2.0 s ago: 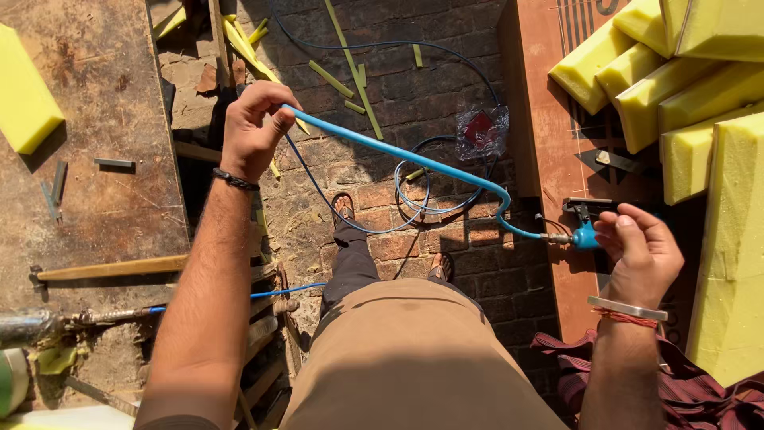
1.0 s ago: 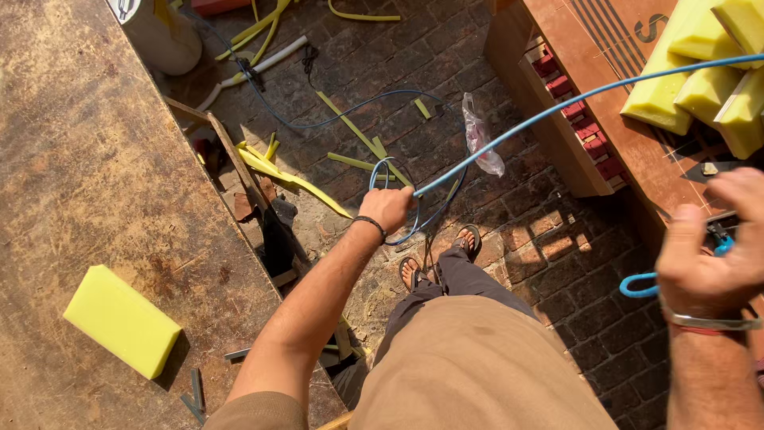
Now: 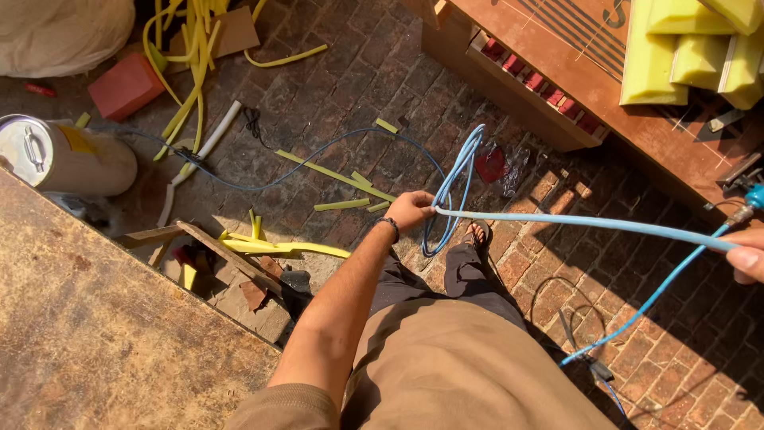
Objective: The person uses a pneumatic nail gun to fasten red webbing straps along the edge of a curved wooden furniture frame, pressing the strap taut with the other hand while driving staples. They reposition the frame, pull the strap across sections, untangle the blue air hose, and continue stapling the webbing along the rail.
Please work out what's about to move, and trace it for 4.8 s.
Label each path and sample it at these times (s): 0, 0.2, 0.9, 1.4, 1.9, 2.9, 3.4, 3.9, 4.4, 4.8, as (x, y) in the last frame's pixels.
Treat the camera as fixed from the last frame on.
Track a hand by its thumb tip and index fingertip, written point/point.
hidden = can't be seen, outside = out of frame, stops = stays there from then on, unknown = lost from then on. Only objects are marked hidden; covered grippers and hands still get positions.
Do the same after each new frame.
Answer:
blue pneumatic staple gun: (752, 191) (752, 191) (752, 191) (752, 191) (752, 191) (752, 191) (752, 191) outside (654, 129) (629, 174)
blue air hose: (477, 215) (478, 217) (557, 228) (605, 234) (612, 266) (638, 244) (644, 243) (689, 227) (657, 239) (634, 249)
left hand: (435, 209)/(435, 200) (444, 200)/(438, 193) (502, 271)/(550, 266) (407, 80)/(416, 91) (543, 293)/(582, 254) (575, 259)/(554, 250) (652, 228)/(634, 231) outside/(740, 188) (528, 94)/(509, 109) (576, 148)/(557, 147)
right hand: (713, 249)/(705, 251) (681, 298)/(682, 306) (543, 237)/(527, 229) (618, 328)/(607, 328) (553, 279)/(553, 283) (714, 225)/(703, 227) outside (759, 173)/(755, 175) (671, 295)/(685, 298) (624, 242)/(596, 259)

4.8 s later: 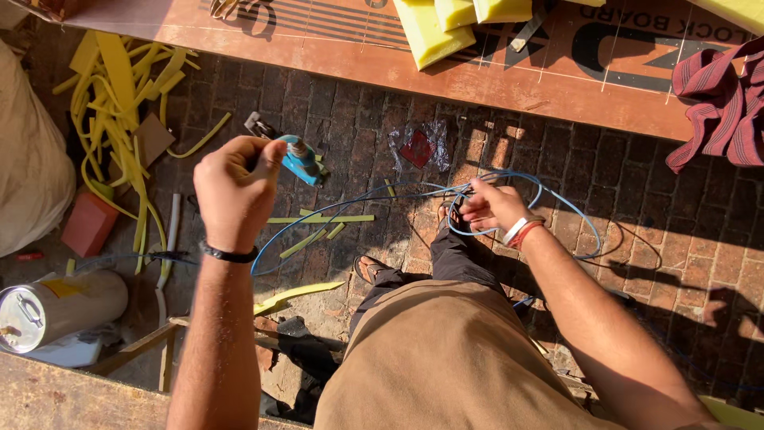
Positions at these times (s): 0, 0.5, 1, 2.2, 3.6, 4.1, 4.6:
blue pneumatic staple gun: (296, 155) (578, 144) (643, 54) (647, 47) stops
blue air hose: (448, 191) (500, 217) (475, 186) (296, 186) (283, 213) (338, 222) (382, 204)
left hand: (282, 145)/(274, 149) (487, 234)/(481, 225) (366, 208)/(357, 209) outside (347, 242)/(352, 231) (310, 203)/(318, 186) (366, 204)/(369, 216)
right hand: (474, 180)/(466, 205) (562, 163)/(566, 176) (587, 110)/(586, 111) (487, 196)/(486, 199) (338, 242)/(347, 227) (471, 262)/(461, 247) (397, 174)/(389, 177)

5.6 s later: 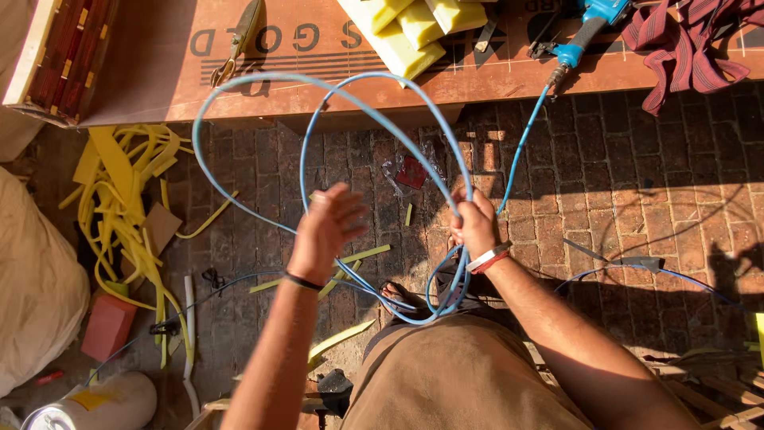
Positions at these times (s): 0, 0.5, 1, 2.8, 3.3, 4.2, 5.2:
blue pneumatic staple gun: (585, 30) (585, 30) (585, 30) (290, 197) (322, 206) (256, 250) (366, 283)
blue air hose: (436, 179) (413, 290) (419, 283) (423, 231) (366, 174) (387, 346) (535, 411)
left hand: (315, 195)/(345, 187) (43, 112)/(65, 102) outside/(13, 207) (103, 208)/(105, 224) (273, 193)/(271, 203) (331, 398)/(302, 412) outside
right hand: (456, 203)/(451, 200) (421, 256)/(419, 254) (497, 174)/(490, 165) (466, 167)/(475, 162) (367, 192)/(361, 231) (258, 287)/(269, 288) (398, 353)/(405, 346)

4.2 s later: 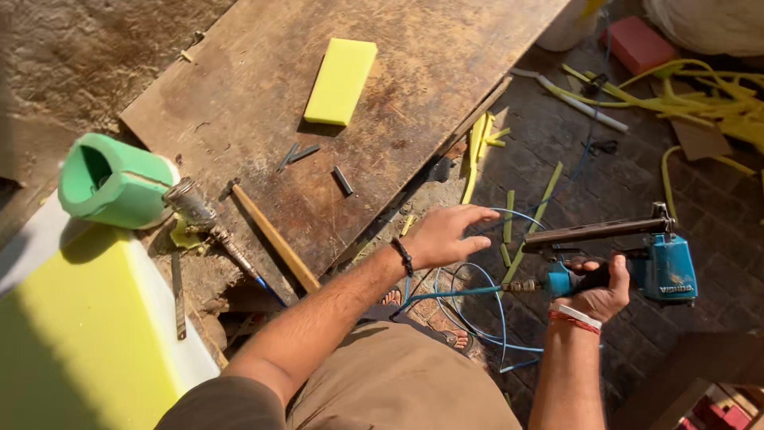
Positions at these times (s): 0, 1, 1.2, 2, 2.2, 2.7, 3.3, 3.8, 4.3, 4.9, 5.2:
blue pneumatic staple gun: (627, 260) (467, 306) (516, 356) outside outside outside outside outside outside outside outside
blue air hose: (460, 293) (333, 349) (361, 366) (437, 420) outside outside outside outside outside outside outside
strip of metal staples: (343, 180) (349, 199) (363, 205) outside outside hidden hidden hidden hidden hidden hidden
left hand: (485, 245)/(493, 216) (375, 219)/(364, 196) (367, 211)/(364, 202) outside outside outside outside outside outside outside outside
right hand: (614, 259)/(602, 264) (461, 312)/(458, 318) (505, 363)/(497, 366) outside outside outside outside outside outside outside outside

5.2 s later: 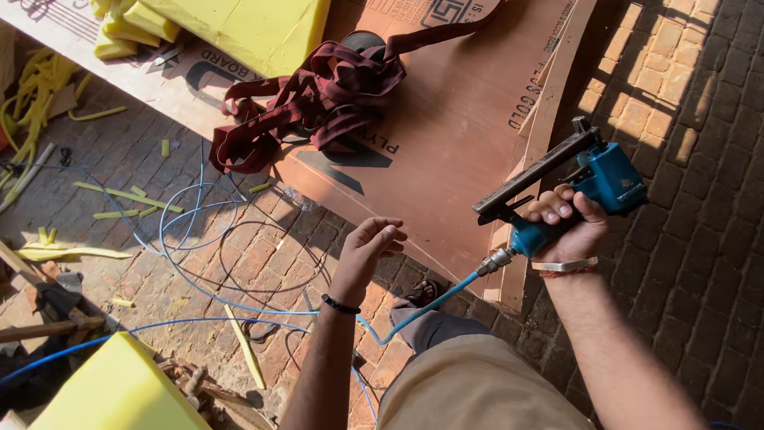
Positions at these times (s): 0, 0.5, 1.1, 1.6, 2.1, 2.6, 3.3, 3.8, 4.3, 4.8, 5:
blue pneumatic staple gun: (575, 191) (716, 212) outside outside outside outside outside outside outside outside outside
blue air hose: (364, 325) (507, 338) (722, 56) outside outside outside outside outside outside outside outside
dark red webbing strap: (316, 102) (316, 102) (316, 102) (316, 102) (316, 102) outside outside outside outside outside outside
left hand: (390, 229)/(399, 225) (450, 278)/(454, 272) (613, 90)/(609, 91) outside outside outside outside outside outside outside outside
right hand: (582, 196)/(571, 202) (693, 231)/(687, 229) outside outside outside outside outside outside outside outside outside

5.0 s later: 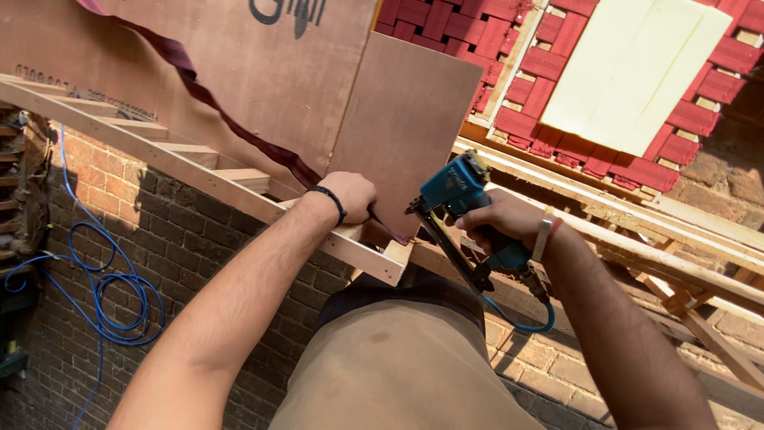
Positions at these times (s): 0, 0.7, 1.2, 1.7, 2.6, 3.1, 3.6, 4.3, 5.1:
blue pneumatic staple gun: (468, 215) (476, 245) (134, 182) outside outside outside outside outside outside
blue air hose: (537, 327) (359, 313) (100, 320) outside outside outside outside outside outside
dark red webbing strap: (227, 119) (185, 18) outside outside outside outside outside outside outside
left hand: (361, 213)/(366, 209) (256, 104)/(268, 110) (130, 58)/(143, 48) outside outside outside outside outside outside
right hand: (456, 225)/(465, 227) (447, 240)/(454, 254) (115, 192)/(134, 204) outside outside outside outside outside outside

